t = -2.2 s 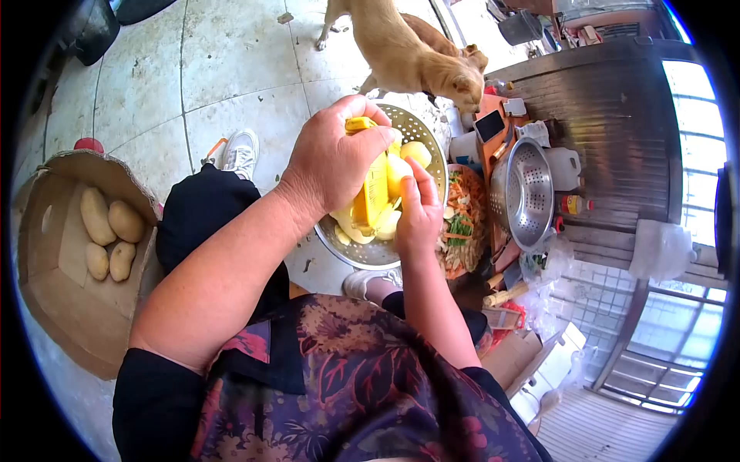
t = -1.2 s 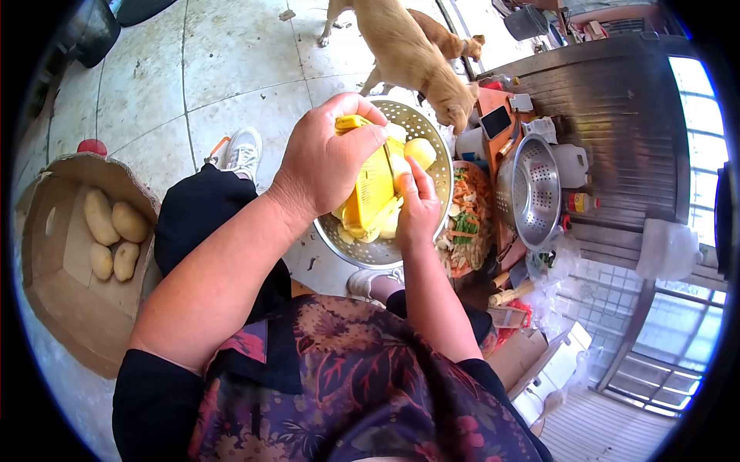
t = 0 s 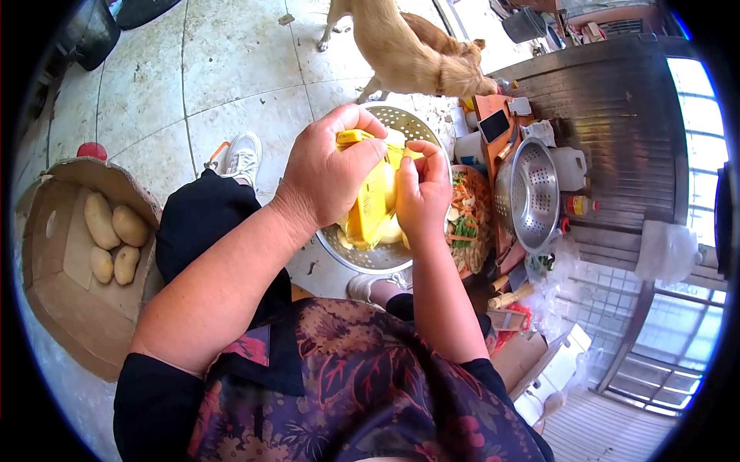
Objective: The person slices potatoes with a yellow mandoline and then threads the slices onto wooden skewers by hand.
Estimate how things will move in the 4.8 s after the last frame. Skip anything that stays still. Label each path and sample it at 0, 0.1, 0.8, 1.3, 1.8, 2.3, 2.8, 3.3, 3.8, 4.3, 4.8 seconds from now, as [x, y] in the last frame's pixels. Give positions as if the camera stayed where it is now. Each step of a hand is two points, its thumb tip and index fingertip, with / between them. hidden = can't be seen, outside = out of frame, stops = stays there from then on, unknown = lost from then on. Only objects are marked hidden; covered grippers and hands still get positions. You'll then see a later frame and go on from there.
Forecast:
yellow mandoline slicer: [369, 196] [368, 200] [370, 199] [370, 200] [369, 199] [371, 199] [375, 204] [358, 184] [365, 172] [373, 165] [486, 204]
left hand: [377, 145]/[378, 139] [378, 144]/[378, 143] [380, 143]/[379, 143] [379, 145]/[380, 143] [377, 146]/[378, 143] [375, 148]/[377, 141] [378, 151]/[380, 143] [386, 138]/[389, 139] [377, 166]/[383, 150] [368, 192]/[389, 150] [509, 353]/[549, 317]
right hand: [408, 161]/[408, 153] [408, 163]/[407, 149] [410, 156]/[403, 147] [410, 150]/[403, 141] [406, 153]/[400, 144] [404, 156]/[400, 147] [404, 148]/[398, 147] [381, 191]/[393, 172] [393, 255]/[403, 246] [475, 272]/[475, 257] [490, 325]/[470, 290]

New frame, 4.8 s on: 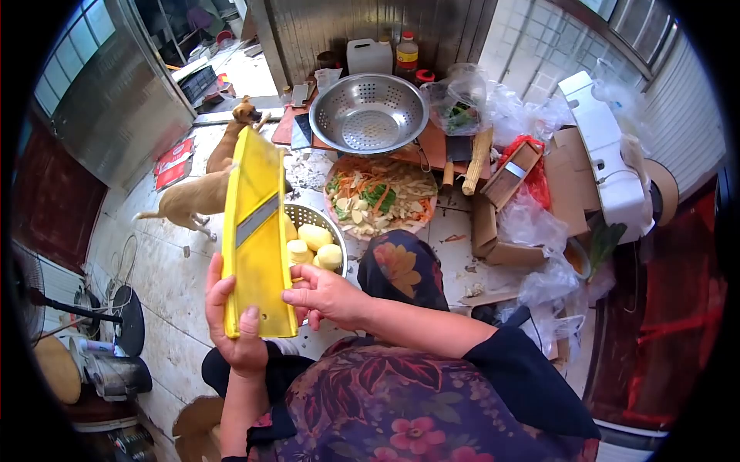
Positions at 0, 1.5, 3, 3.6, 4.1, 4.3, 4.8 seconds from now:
yellow mandoline slicer: [257, 231] [427, 145] stops
clear plastic bag: [532, 223] [532, 223] [542, 209] [550, 226] stops
left hand: [250, 313]/[229, 278] [231, 317]/[215, 301] [229, 307]/[216, 299] [221, 313]/[215, 308] [220, 316]/[215, 311] [221, 314]/[216, 309] [224, 311]/[219, 307]
right hand: [285, 292]/[280, 282] [440, 157]/[444, 158] [508, 189]/[509, 189] [510, 228]/[506, 229] [507, 232]/[504, 232] [506, 239]/[507, 240] [520, 247]/[519, 250]

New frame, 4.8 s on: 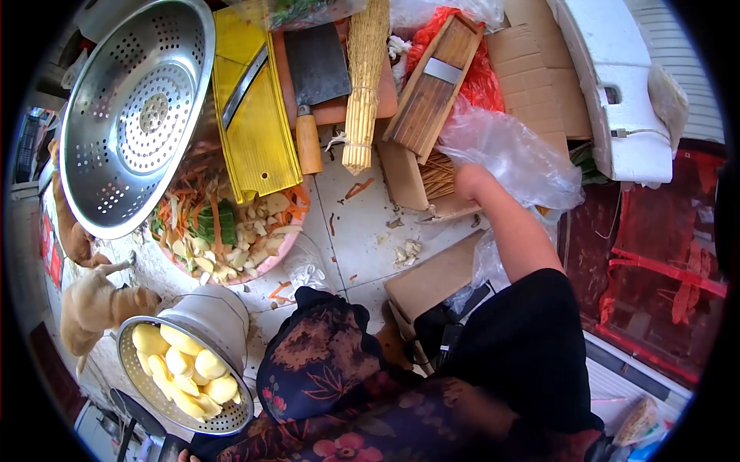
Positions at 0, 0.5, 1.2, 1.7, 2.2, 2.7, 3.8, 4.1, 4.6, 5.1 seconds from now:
large bundle of wooden skewers: [438, 177] [438, 177] [433, 164] [429, 170] [442, 189] [497, 259] outside outside outside outside
left hand: [192, 454]/[185, 449] [192, 453]/[186, 448] [196, 456]/[189, 451] [194, 458]/[188, 452] [194, 460]/[185, 454] outside outside unknown
right hand: [466, 198]/[464, 198] [453, 172]/[449, 166] [430, 182]/[423, 170] [433, 178]/[431, 170] [449, 196]/[451, 185] [470, 199]/[471, 192] outside outside outside outside

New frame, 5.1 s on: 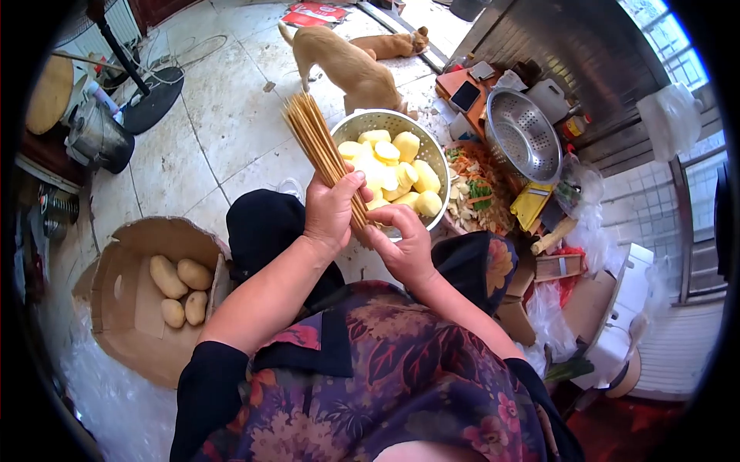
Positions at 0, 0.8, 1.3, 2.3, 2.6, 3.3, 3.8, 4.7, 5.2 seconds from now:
large bundle of wooden skewers: [328, 165] [336, 202] [361, 201] [398, 214] [403, 196] [503, 154] [514, 151] [490, 162] [491, 179]
left hand: [359, 175]/[352, 169] [351, 203]/[357, 184] [366, 217]/[369, 200] [374, 202]/[389, 212] [394, 208]/[387, 191] [477, 200]/[465, 172] [409, 132]/[409, 125] [444, 169]/[442, 163] [446, 174]/[444, 168]
right hand: [371, 229]/[375, 216] [376, 232]/[374, 231] [369, 245]/[368, 241] [382, 250]/[372, 267] [394, 238]/[375, 236] [435, 227]/[429, 211] [496, 205]/[498, 198] [482, 210]/[487, 210] [481, 225]/[484, 228]

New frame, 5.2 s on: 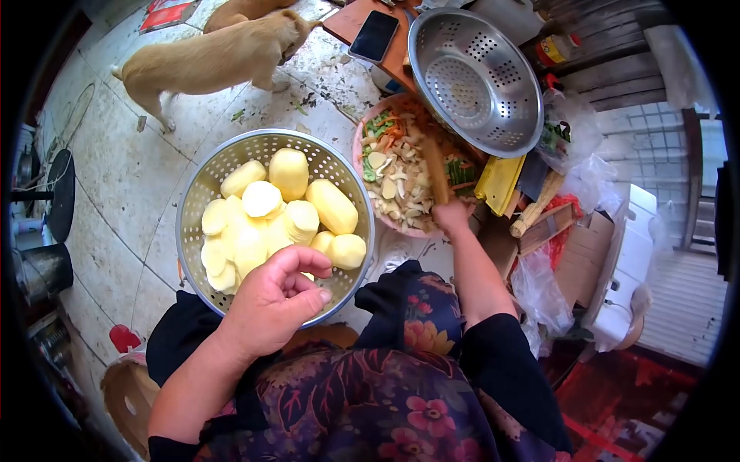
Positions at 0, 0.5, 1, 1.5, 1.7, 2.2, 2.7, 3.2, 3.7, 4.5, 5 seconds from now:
large bundle of wooden skewers: [437, 173] [430, 179] [418, 204] stops
small bunch of wooden skewers: hidden hidden hidden [445, 172] [445, 173] [271, 267] [240, 314] [341, 192] [295, 226] [289, 239] [299, 236]
left hand: [326, 297]/[327, 267] [326, 309]/[326, 281] [326, 310]/[325, 283] [316, 313]/[316, 286] [311, 310]/[311, 282] [222, 240]/[247, 221] [205, 289]/[221, 286] [195, 214]/[194, 192] [256, 278]/[226, 260] [255, 268]/[237, 263] [245, 251]/[225, 247]
right hand: [439, 209]/[445, 208] [426, 211]/[436, 205] [435, 203]/[433, 205] [452, 204]/[455, 207] [459, 206]/[459, 210] [354, 310]/[348, 308] [315, 353]/[303, 345] [366, 249]/[348, 232] [325, 275]/[313, 257] [319, 290]/[309, 272] [326, 290]/[316, 271]

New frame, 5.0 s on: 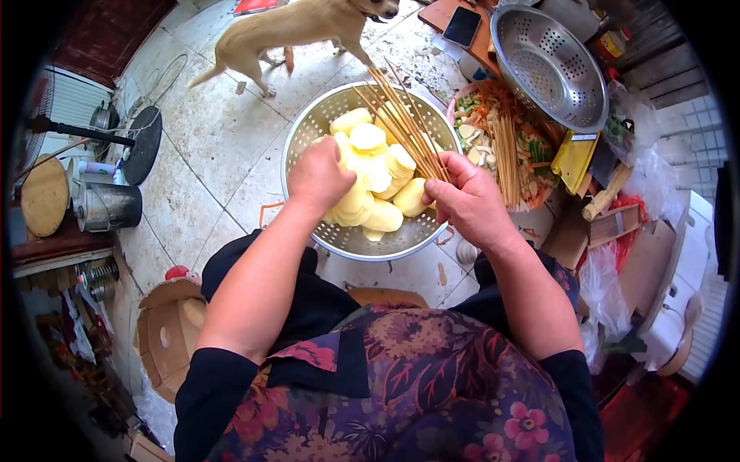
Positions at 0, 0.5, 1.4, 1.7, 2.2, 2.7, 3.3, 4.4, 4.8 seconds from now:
small bunch of wooden skewers: [413, 133] [411, 136] [391, 168] [390, 170] [390, 168] [388, 169] [396, 163] [418, 161] [419, 162]
thin round potato slice: hidden [335, 159] [334, 145] [316, 132] [314, 127] [328, 144] [363, 157] [398, 190] [400, 192]
left hand: [349, 169]/[332, 161] [345, 167]/[325, 161] [327, 141]/[322, 138] [307, 130]/[310, 122] [304, 126]/[306, 119] [314, 133]/[318, 131] [354, 152]/[356, 151] [346, 168]/[331, 152] [339, 170]/[330, 151]
right hand: [429, 182]/[421, 170] [429, 185]/[420, 173] [406, 217]/[398, 204] [402, 219]/[399, 214] [401, 218]/[400, 214] [396, 217]/[395, 211] [395, 205]/[395, 199] [405, 196]/[404, 195] [405, 198]/[403, 194]

